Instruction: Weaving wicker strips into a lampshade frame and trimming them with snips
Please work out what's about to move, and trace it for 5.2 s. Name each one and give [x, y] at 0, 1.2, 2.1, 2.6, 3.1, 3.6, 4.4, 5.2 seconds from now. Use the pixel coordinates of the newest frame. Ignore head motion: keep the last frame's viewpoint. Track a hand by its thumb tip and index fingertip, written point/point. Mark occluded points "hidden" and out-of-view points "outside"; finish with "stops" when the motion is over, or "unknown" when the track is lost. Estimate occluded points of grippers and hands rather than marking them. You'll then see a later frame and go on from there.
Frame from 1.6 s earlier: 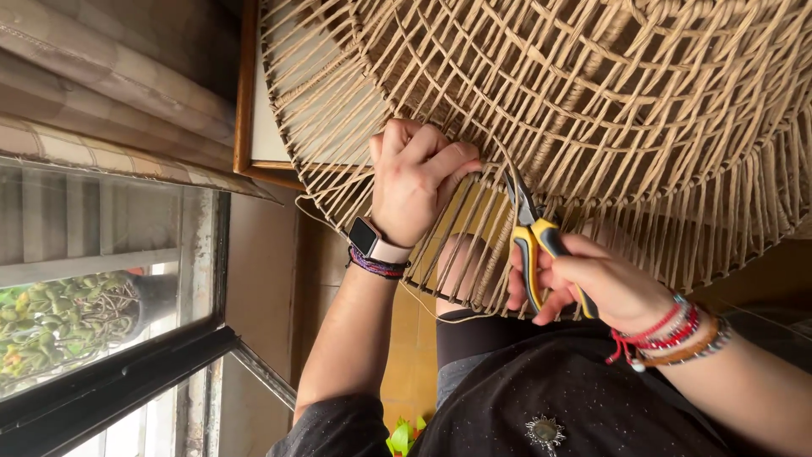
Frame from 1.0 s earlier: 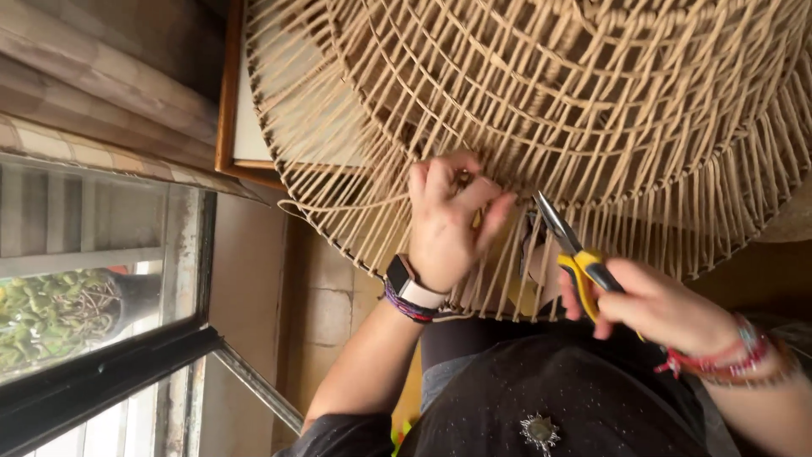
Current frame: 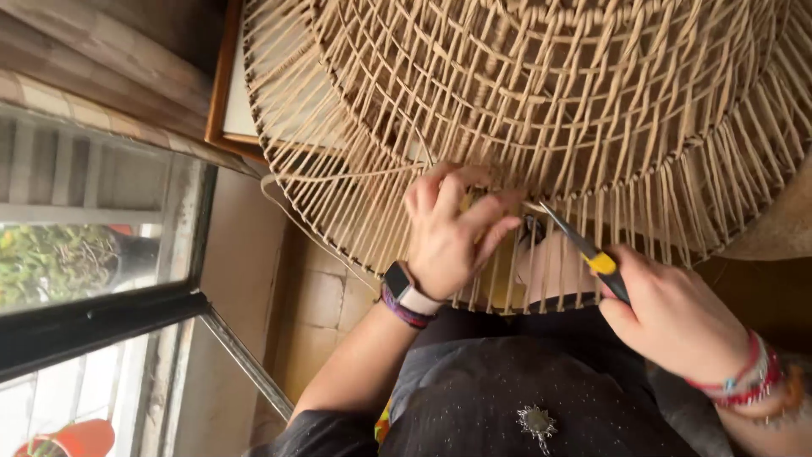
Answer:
yellow and black pliers: [599, 260] [662, 257] [631, 223] [641, 241] [669, 214] [662, 221] [746, 212] [512, 235]
long wicker strip: [362, 175] [368, 169] [374, 166] [383, 171] [385, 170] [386, 169] [615, 171] [608, 176]
left hand: [516, 216]/[509, 191] [482, 221]/[537, 177] [553, 208]/[531, 152] [568, 204]/[553, 207] [566, 202]/[541, 187] [595, 190]/[581, 197] [549, 229]/[552, 220] [528, 229]/[525, 210]
right hand: [611, 294]/[608, 283] [689, 276]/[688, 260] [659, 235]/[655, 224] [672, 273]/[632, 268] [691, 234]/[678, 218] [685, 239]/[645, 251] [769, 229]/[772, 214] [604, 194]/[629, 185]

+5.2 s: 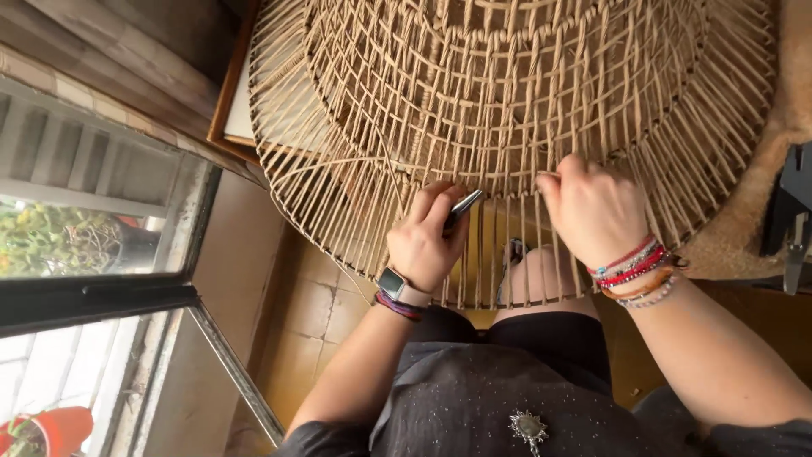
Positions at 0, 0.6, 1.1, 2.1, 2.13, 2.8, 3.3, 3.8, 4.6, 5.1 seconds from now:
yellow and black pliers: [452, 218] [467, 214] [460, 207] [459, 213] [458, 213] [461, 212] [458, 209] [456, 211] [453, 204] [383, 215]
long wicker strip: [543, 175] [536, 172] [553, 164] [532, 177] [531, 175] [542, 168] [553, 165] [595, 162] [580, 166] [533, 174]
left hand: [467, 215]/[463, 196] [469, 213]/[449, 198] [457, 210]/[448, 193] [458, 214]/[447, 198] [458, 215]/[450, 195] [454, 215]/[448, 193] [455, 213]/[441, 203] [457, 213]/[452, 197] [456, 210]/[449, 198] [388, 193]/[399, 157]
right hand: [539, 191]/[562, 184] [535, 179]/[556, 182] [596, 164]/[593, 164] [566, 172]/[559, 166] [564, 171]/[556, 164] [580, 169]/[591, 160] [588, 160]/[588, 162] [641, 159]/[638, 169] [621, 168]/[619, 173] [552, 166]/[600, 191]

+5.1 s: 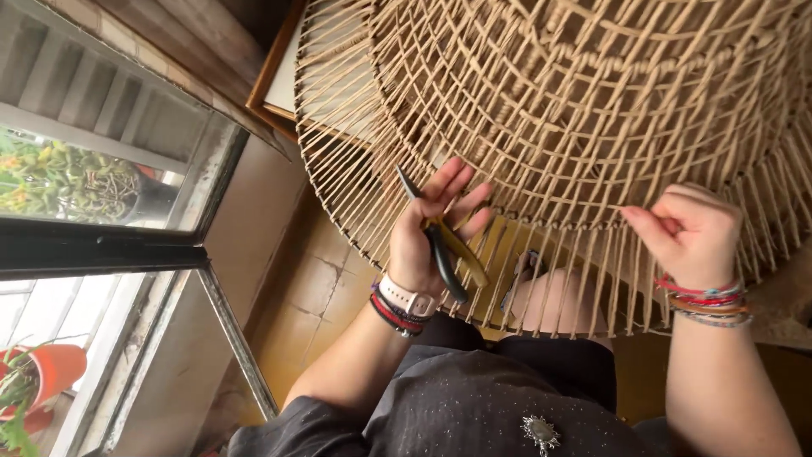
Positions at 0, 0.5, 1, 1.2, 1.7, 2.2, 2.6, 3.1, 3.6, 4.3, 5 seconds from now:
yellow and black pliers: [431, 222] [430, 222] [421, 182] [410, 177] [418, 160] [352, 12] [357, 19] [417, 243] [420, 284] [407, 311] [375, 269]
woven wicker lampshade: [565, 127] [565, 127] [563, 121] [556, 116] [564, 113] [571, 103] [552, 108] [543, 123] stops
long wicker strip: [596, 204] [603, 199] [663, 211] [663, 211] [663, 211] [663, 211] [663, 211] [503, 260] [527, 268] [466, 281] [435, 244]
left hand: [442, 201]/[457, 163] [441, 215]/[455, 170] [446, 178]/[426, 155] [440, 165]/[419, 155] [432, 153]/[414, 150] [371, 14]/[358, 3] [375, 23]/[362, 10] [428, 237]/[447, 224] [438, 290]/[431, 282] [399, 305]/[419, 266] [368, 277]/[381, 260]
right hand: [623, 201]/[672, 238] [631, 194]/[678, 234] [758, 135]/[773, 115] [760, 113]/[766, 117] [757, 118]/[755, 131] [682, 166]/[661, 209] [605, 188]/[611, 198] [586, 272]/[571, 265] [614, 309]/[603, 304] [493, 294]/[485, 290] [477, 274]/[482, 264]

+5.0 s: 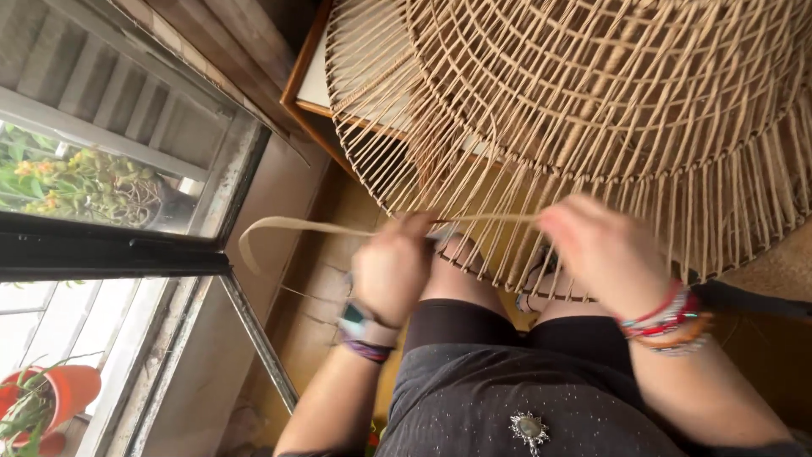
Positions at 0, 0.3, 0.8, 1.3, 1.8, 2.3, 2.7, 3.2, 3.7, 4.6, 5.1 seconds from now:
yellow and black pliers: [434, 237] [455, 258] [447, 214] [535, 229] [533, 206] [521, 194] [598, 243] [556, 202] [654, 246] [628, 214] [651, 234]
long wicker strip: [482, 218] [505, 257] [403, 205] [361, 141] [364, 90] [382, 78] [424, 118] [411, 93] [562, 180] [426, 118] [443, 126]
left hand: [428, 245]/[439, 229] [477, 252]/[478, 250] [484, 186]/[490, 189] [458, 134]/[461, 128] [489, 121]/[482, 123] [491, 117]/[487, 115] [548, 175]/[547, 152] [528, 143]/[513, 138] [538, 154]/[526, 125] [582, 179]/[567, 124] [606, 173]/[586, 175]
right hand: [539, 233]/[541, 224] [531, 254]/[528, 260] [512, 259]/[506, 237] [535, 270]/[520, 253] [541, 256]/[515, 245] [528, 240]/[501, 232] [605, 272]/[607, 260] [563, 228]/[536, 233] [664, 268]/[667, 269] [651, 229]/[647, 210] [663, 260]/[641, 263]

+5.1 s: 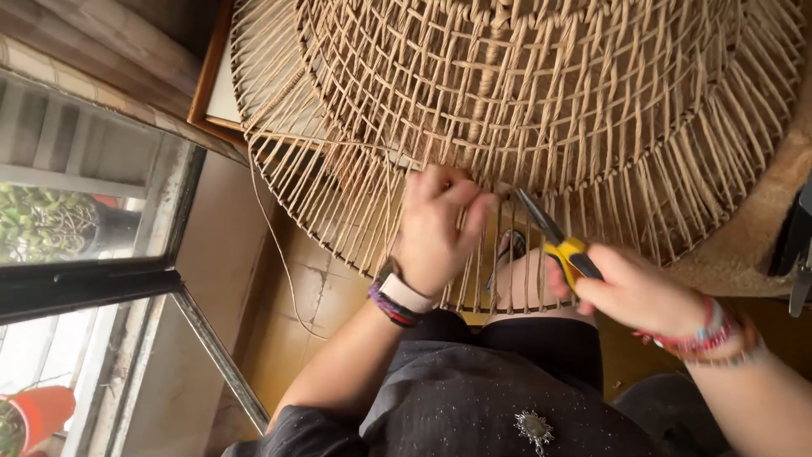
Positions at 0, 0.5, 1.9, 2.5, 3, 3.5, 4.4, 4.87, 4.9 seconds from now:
yellow and black pliers: [565, 249] [554, 227] [691, 227] [425, 236] [452, 221] [467, 225] stops
long wicker strip: [349, 143] [348, 145] [569, 171] [562, 191] [599, 181] [607, 188] [544, 180] [553, 169] [572, 173]
left hand: [498, 199]/[484, 198] [518, 214]/[481, 157] [503, 211]/[505, 197] [447, 232]/[465, 236] [459, 223]/[455, 204] [474, 227]/[470, 202] [451, 223]/[467, 191] [465, 223]/[468, 193] [466, 224]/[468, 194]
right hand: [575, 277]/[556, 279] [569, 248]/[577, 250] [696, 253]/[705, 229] [543, 256]/[550, 229] [653, 192]/[658, 205] [661, 200]/[654, 202] [578, 182]/[580, 177] [572, 171]/[578, 171] [612, 171]/[612, 176]

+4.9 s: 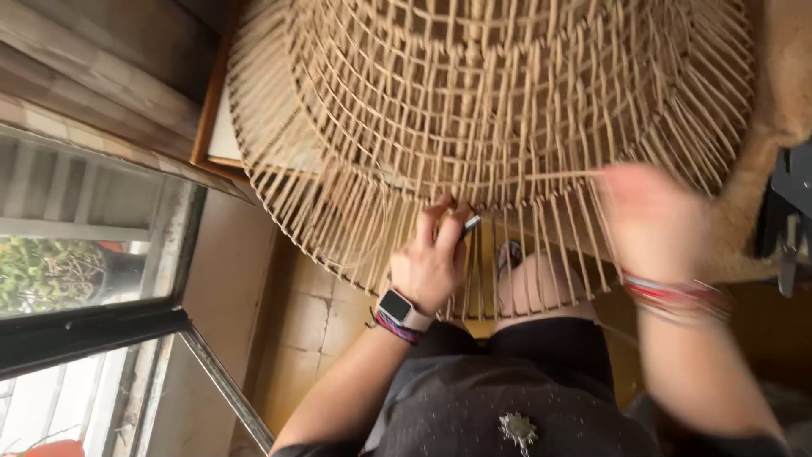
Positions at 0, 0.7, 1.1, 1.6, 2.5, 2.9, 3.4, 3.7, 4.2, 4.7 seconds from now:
yellow and black pliers: [466, 228] [466, 225] [420, 248] [365, 225] [421, 227] [418, 230] [417, 234] [421, 201] [422, 199] [302, 118]
woven wicker lampshade: [490, 114] [490, 114] [490, 114] [490, 114] [490, 114] [490, 114] [490, 114] [489, 110] [477, 100] [494, 86]
long wicker strip: [558, 175] [539, 177] [534, 174] [521, 175] [585, 171] [544, 180] [577, 181] stops
left hand: [465, 232]/[464, 203] [459, 231]/[465, 206] [430, 239]/[423, 208] [353, 228]/[358, 206] [424, 223]/[427, 191] [424, 217]/[428, 194] [425, 228]/[426, 191] [443, 186]/[423, 192] [426, 183]/[416, 190] [315, 103]/[299, 97]
right hand: [594, 170]/[595, 175] [565, 180]/[569, 183] [550, 178]/[559, 182] [542, 173]/[566, 202] [641, 176]/[641, 180] [572, 171]/[613, 201] [641, 122]/[642, 114] [670, 60]/[681, 67] [664, 33]/[672, 58] [624, 114]/[622, 142]

